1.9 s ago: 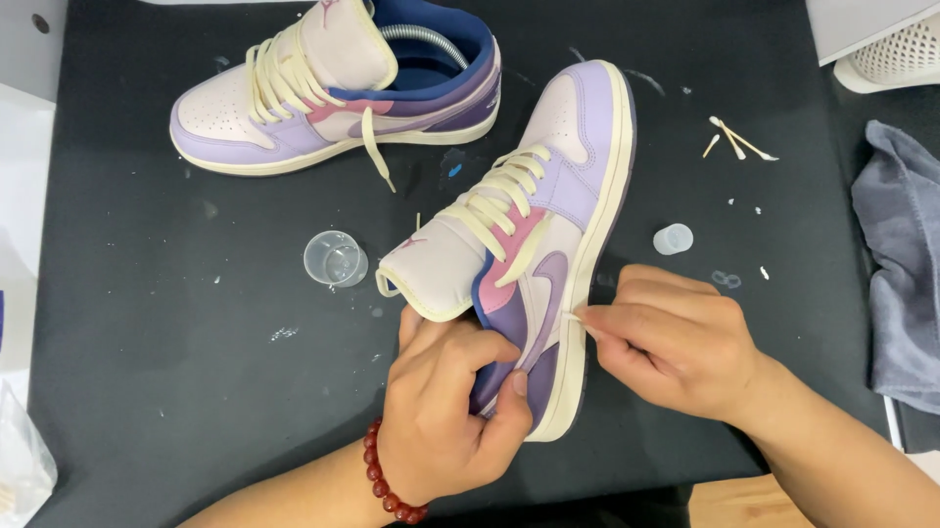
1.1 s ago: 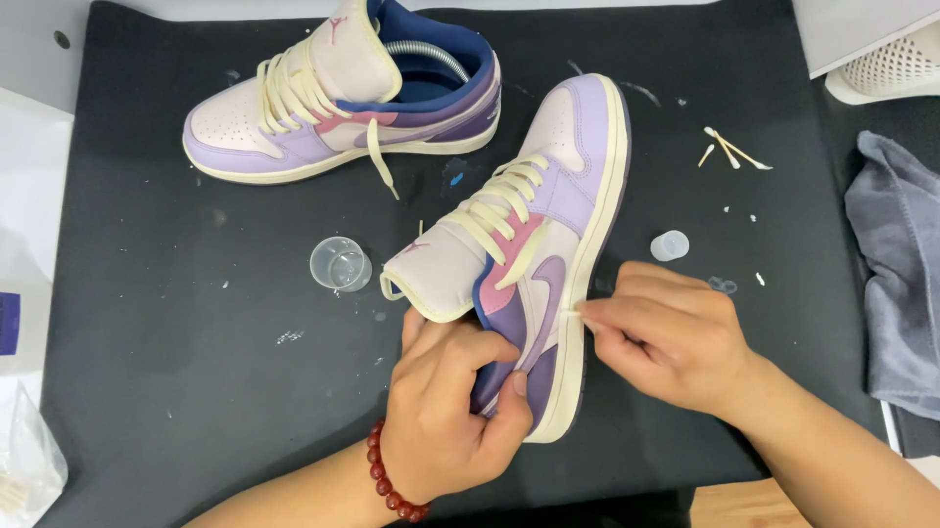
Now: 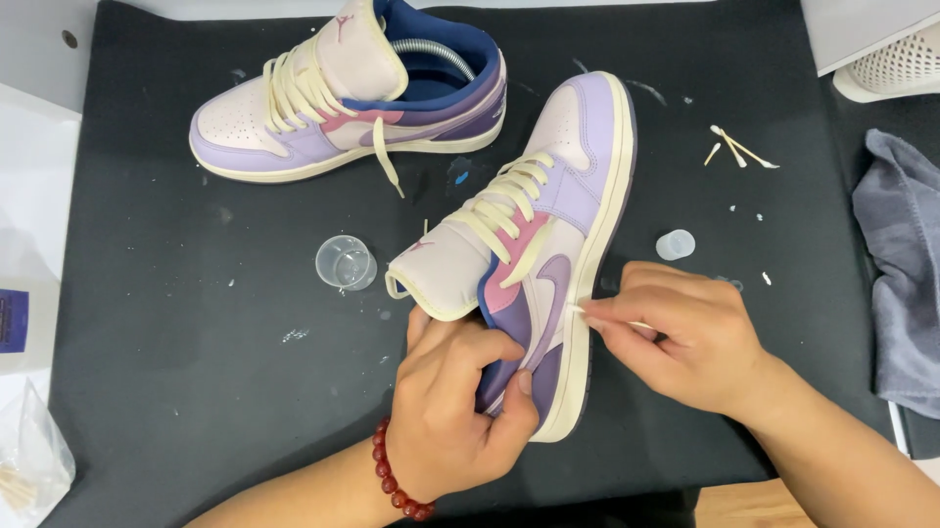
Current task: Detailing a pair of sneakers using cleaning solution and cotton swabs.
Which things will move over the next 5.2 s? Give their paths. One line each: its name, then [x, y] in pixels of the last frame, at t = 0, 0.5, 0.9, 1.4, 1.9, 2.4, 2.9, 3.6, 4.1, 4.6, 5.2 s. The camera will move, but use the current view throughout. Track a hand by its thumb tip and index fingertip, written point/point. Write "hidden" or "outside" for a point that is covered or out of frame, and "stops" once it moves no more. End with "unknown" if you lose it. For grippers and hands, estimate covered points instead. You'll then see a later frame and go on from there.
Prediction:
wooden cotton swab: [613, 318] [607, 315] [601, 330] [605, 338] [603, 353] [599, 357] [598, 337] [603, 360] [610, 321] [605, 336] [602, 328]
right hand: [601, 324]/[590, 311] [599, 321]/[595, 305] [590, 326]/[589, 311] [595, 332]/[589, 318] [594, 343]/[591, 330] [592, 347]/[586, 335] [590, 342]/[586, 332] [593, 352]/[591, 344] [591, 328]/[589, 315] stops

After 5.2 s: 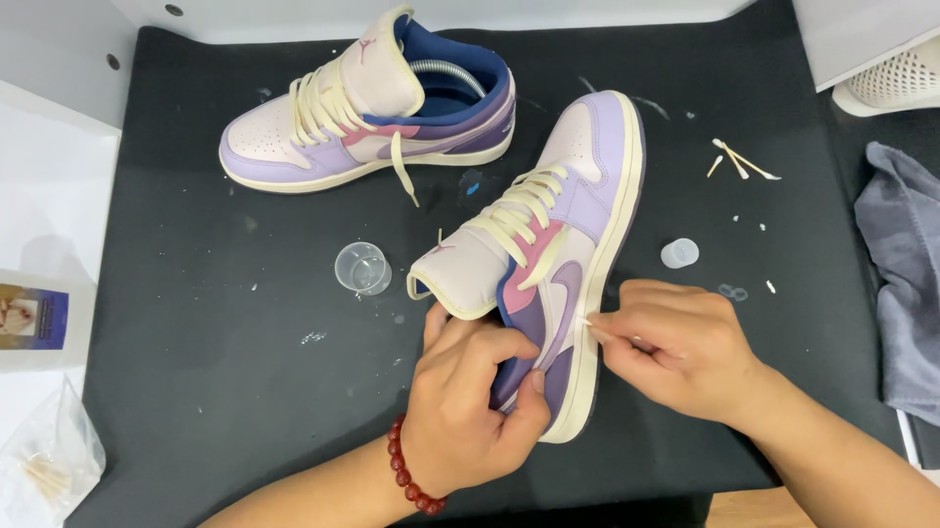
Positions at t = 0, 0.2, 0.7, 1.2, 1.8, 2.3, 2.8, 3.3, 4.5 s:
lilac and pink sneaker: [551, 261] [551, 258] [549, 258] [548, 260] [546, 262] [487, 219] [498, 227] [548, 253] [538, 338]
wooden cotton swab: [611, 329] [611, 319] [617, 314] [604, 327] [627, 308] [627, 375] [615, 368] [675, 314] [631, 338]
left hand: [531, 373]/[525, 350] [532, 373]/[526, 349] [528, 371]/[520, 348] [528, 371]/[521, 348] [525, 372]/[517, 348] [464, 345]/[428, 346] [482, 380]/[461, 418] [520, 410]/[513, 454] [633, 247]/[610, 14]
right hand: [603, 327]/[597, 314] [602, 324]/[599, 313] [601, 317]/[605, 307] [594, 327]/[601, 315] [611, 314]/[613, 304] [628, 360]/[633, 360] [597, 381]/[611, 370] [670, 310]/[642, 321] [636, 340]/[609, 344]

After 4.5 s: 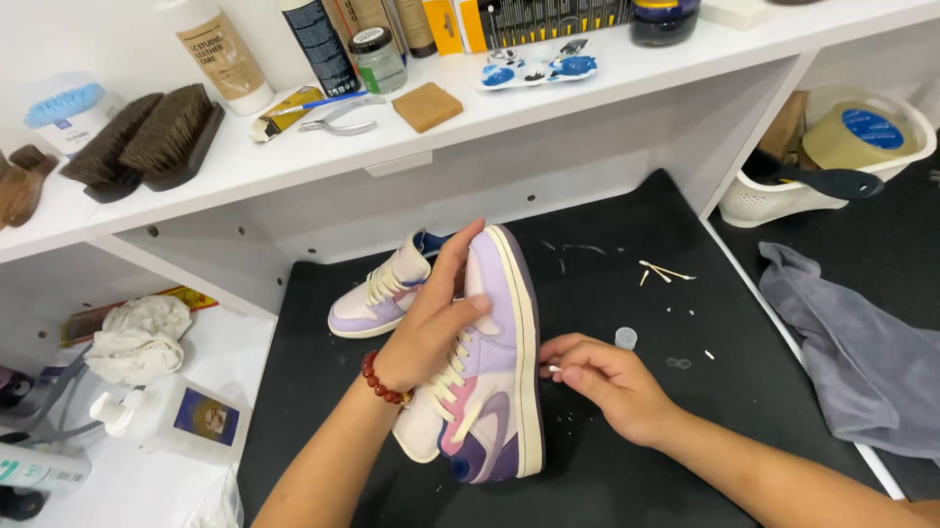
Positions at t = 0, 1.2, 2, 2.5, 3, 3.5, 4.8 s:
lilac and pink sneaker: [485, 359] [522, 452] stops
wooden cotton swab: [566, 371] [589, 366] [580, 377] [578, 386] [582, 374] [578, 390] [654, 300]
left hand: [485, 288]/[469, 211] [544, 390]/[529, 338] [542, 387]/[524, 331] [541, 389]/[523, 333] [551, 405]/[531, 334] [546, 405]/[530, 332] [538, 389]/[519, 330]
right hand: [566, 370]/[556, 380] [591, 372]/[580, 362] [586, 384]/[576, 370] [584, 389]/[575, 374] [585, 379]/[578, 367] [583, 388]/[574, 370] [651, 314]/[642, 314]

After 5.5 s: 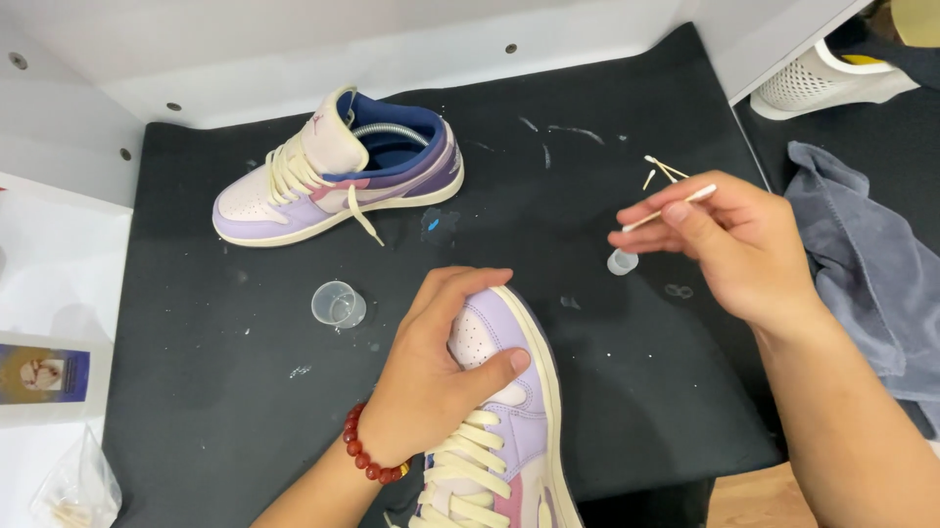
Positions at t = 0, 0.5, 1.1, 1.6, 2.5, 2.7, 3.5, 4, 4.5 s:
lilac and pink sneaker: [498, 446] [497, 443] [497, 447] [515, 464] [512, 484] [512, 481] [508, 460] [507, 458] [518, 496]
wooden cotton swab: [668, 208] [640, 242] [637, 239] [637, 239] [641, 234] [642, 234] [638, 223] [640, 225] [665, 228]
left hand: [523, 361]/[507, 280] [522, 361]/[498, 278] [511, 365]/[481, 275] [509, 398]/[481, 277] outside/[521, 377] [526, 524]/[523, 378] [512, 511]/[533, 398] [524, 518]/[542, 401] [521, 447]/[525, 372]
right hand: [672, 208]/[651, 211] [637, 246]/[632, 241] [632, 247]/[631, 242] [628, 246]/[636, 243] [628, 232]/[640, 242] [629, 232]/[640, 242] [630, 225]/[636, 232] [633, 222]/[638, 231] [656, 227]/[661, 240]

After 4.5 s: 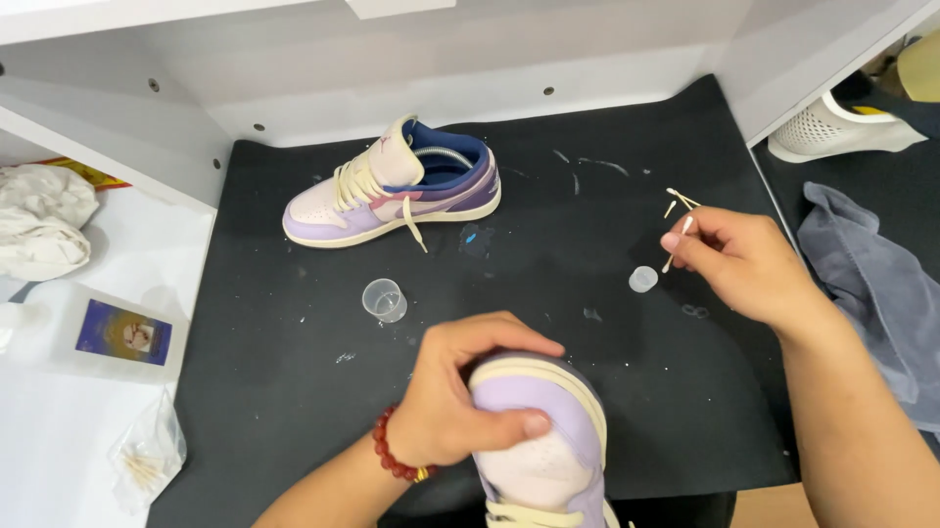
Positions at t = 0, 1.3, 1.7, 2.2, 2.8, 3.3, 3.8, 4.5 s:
lilac and pink sneaker: [543, 462] [491, 394] [497, 400] [499, 401] [498, 405] [495, 411] [491, 435] [491, 429]
wooden cotton swab: [677, 245] [585, 345] [573, 349] [574, 347] [576, 361] [574, 366] [572, 369] [558, 387]
left hand: [547, 419]/[552, 356] [490, 322]/[529, 294] [513, 325]/[534, 299] [519, 331]/[535, 304] [514, 325]/[533, 302] [510, 325]/[530, 302] [498, 315]/[518, 299] [502, 313]/[517, 293]
right hand: [669, 244]/[673, 256] [585, 354]/[579, 336] [582, 354]/[581, 334] [581, 357]/[580, 341] [579, 353]/[588, 346] [576, 361]/[590, 356] [577, 369]/[589, 366] [569, 382]/[566, 369]

